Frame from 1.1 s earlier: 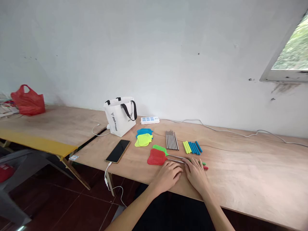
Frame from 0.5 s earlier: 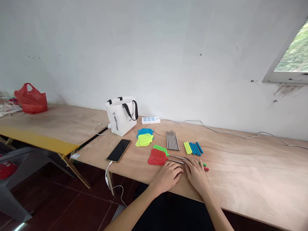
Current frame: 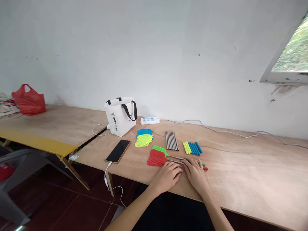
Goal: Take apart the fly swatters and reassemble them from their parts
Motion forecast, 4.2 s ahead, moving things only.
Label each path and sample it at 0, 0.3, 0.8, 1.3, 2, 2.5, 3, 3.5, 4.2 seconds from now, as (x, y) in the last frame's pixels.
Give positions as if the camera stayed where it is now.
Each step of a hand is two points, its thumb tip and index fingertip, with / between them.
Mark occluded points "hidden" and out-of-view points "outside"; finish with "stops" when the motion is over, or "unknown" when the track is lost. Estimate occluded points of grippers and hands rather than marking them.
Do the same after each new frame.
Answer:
red and green fly swatters: (174, 159) (174, 160) (174, 159) (172, 158) (192, 148) (239, 167) stops
left hand: (181, 174)/(184, 174) (181, 175)/(185, 174) (181, 174)/(186, 174) (172, 157)/(176, 165) (178, 163)/(181, 167) (182, 169)/(183, 175) (181, 169)/(183, 176) (182, 171)/(183, 175) (179, 170)/(181, 165)
right hand: (186, 165)/(181, 161) (186, 165)/(181, 163) (188, 166)/(180, 163) (184, 166)/(177, 161) (203, 158)/(198, 155) (242, 171)/(242, 171) (223, 162)/(223, 158) (185, 170)/(183, 162) (177, 156)/(175, 148)

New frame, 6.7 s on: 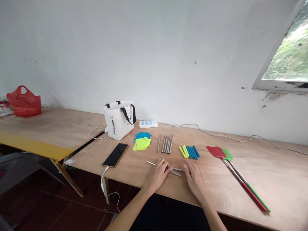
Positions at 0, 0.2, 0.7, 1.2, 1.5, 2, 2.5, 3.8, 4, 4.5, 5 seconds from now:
metal rod: (170, 167) (169, 164) (169, 168) (168, 171) (168, 171) (168, 171) (161, 171) (160, 169) stops
metal rod: (165, 169) (163, 168) (163, 170) (164, 172) (164, 173) (165, 172) (164, 173) (160, 175) stops
yellow handle grip: (182, 152) (182, 152) (182, 152) (182, 152) (181, 151) (184, 164) (184, 166) (180, 167) (179, 168) stops
yellow handle grip: (184, 151) (184, 151) (184, 151) (184, 151) (184, 151) (187, 161) (185, 161) stops
left hand: (172, 167)/(170, 171) (170, 168)/(170, 166) (174, 173)/(178, 172) (175, 174)/(177, 172) (176, 176)/(176, 174) (177, 176)/(175, 175) (178, 177)/(171, 173) (172, 169)/(173, 169) (174, 171)/(175, 168) (173, 169)/(179, 164) (174, 170)/(178, 168)
right hand: (185, 166)/(182, 161) (185, 166)/(182, 159) (174, 174)/(176, 160) (181, 167)/(183, 159) (180, 163)/(182, 156) (186, 168)/(183, 167) (190, 170)/(184, 165) (185, 169)/(181, 167) (183, 169)/(179, 168) (182, 169)/(178, 165) (182, 170)/(177, 168)

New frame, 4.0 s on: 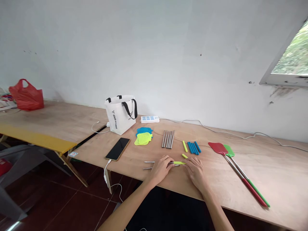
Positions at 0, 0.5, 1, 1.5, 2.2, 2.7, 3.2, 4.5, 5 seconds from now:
yellow handle grip: (180, 163) (178, 162) (178, 163) (174, 159) stops
yellow handle grip: (185, 157) (185, 157) (185, 157) (187, 159) (186, 161) (184, 163) (184, 164) (182, 168) (181, 167)
left hand: (175, 165)/(176, 163) (174, 164)/(180, 159) (175, 165)/(178, 163) (166, 162)/(175, 161) (177, 170)/(174, 169) (175, 166)/(173, 167) (176, 167)/(174, 167) stops
right hand: (184, 164)/(180, 162) (183, 164)/(179, 160) (183, 165)/(178, 163) (189, 162)/(188, 156) (189, 162)/(187, 162) (188, 165)/(184, 163) (186, 165)/(183, 164) (180, 168)/(175, 166) (179, 166)/(174, 166)

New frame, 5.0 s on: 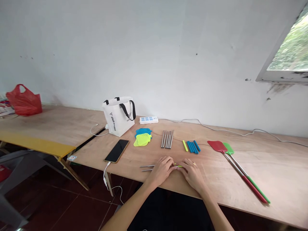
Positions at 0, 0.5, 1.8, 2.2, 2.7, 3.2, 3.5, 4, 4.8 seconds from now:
metal rod: (158, 166) (159, 157) (162, 162) (166, 158) (167, 160) stops
metal rod: (160, 169) (175, 161) (165, 164) stops
yellow handle grip: (173, 161) (173, 159) (177, 163) (178, 161) (180, 161) stops
yellow handle grip: (180, 167) (193, 164) (182, 169) (182, 165) (181, 166) (182, 167) stops
left hand: (176, 168)/(175, 167) (167, 162)/(169, 161) (176, 166)/(175, 167) (173, 165)/(174, 162) (173, 165)/(175, 164) (173, 165)/(175, 165) (172, 165)/(176, 165) (172, 165)/(176, 162) (140, 142)/(140, 140)
right hand: (178, 166)/(174, 166) (184, 162)/(183, 164) (177, 167)/(176, 166) (180, 164)/(179, 165) (179, 165)/(177, 165) (193, 164)/(187, 166) (195, 168)/(193, 170) (193, 170)/(191, 171) (192, 164)/(199, 173)

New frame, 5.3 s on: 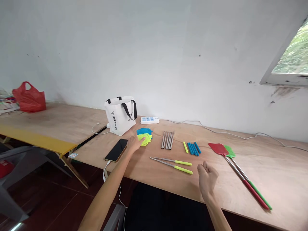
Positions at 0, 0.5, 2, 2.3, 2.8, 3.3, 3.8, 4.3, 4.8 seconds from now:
metal rod: (166, 163) (166, 163) (172, 165) (181, 158) (185, 159) (187, 161) (184, 161) (185, 162) (192, 168)
yellow handle grip: (183, 169) (183, 169) (195, 169) (200, 167) (207, 175) (210, 177) (208, 177) (210, 178) (213, 181)
yellow swatter head: (143, 139) hidden (138, 142) (149, 138) (154, 140) (160, 146) (162, 148) (163, 149) (170, 155)
right hand: (198, 164)/(207, 174) (179, 166)/(177, 161) (182, 166)/(181, 167) (188, 162)/(185, 160) (190, 164)/(184, 156) (189, 164)/(183, 155) (187, 165)/(182, 156) (186, 165)/(180, 158) (185, 165)/(181, 163)

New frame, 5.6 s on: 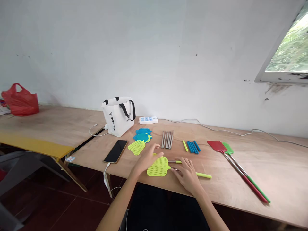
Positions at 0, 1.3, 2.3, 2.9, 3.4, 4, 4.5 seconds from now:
metal rod: (172, 162) (183, 165) (182, 160) (183, 158) (184, 160) (189, 164) (180, 159)
metal rod: (182, 171) (179, 165) stops
yellow handle grip: (180, 162) (200, 168) (203, 171) (205, 171) (207, 171) (210, 173) hidden
yellow swatter head: (158, 167) (157, 161) stops
yellow swatter head: (137, 147) (139, 147) (161, 149) (161, 149) (161, 149) (167, 153) (158, 148)
left hand: (163, 154)/(162, 148) (142, 152)/(134, 140) (161, 144)/(162, 144) (161, 145)/(161, 144) (163, 146)/(163, 145) (168, 150)/(169, 150) (159, 144)/(158, 142)
right hand: (174, 168)/(172, 167) (181, 164)/(182, 167) (184, 163)/(179, 158) (185, 162)/(181, 157) (186, 163)/(180, 157) (185, 164)/(181, 161) (185, 162)/(182, 156)

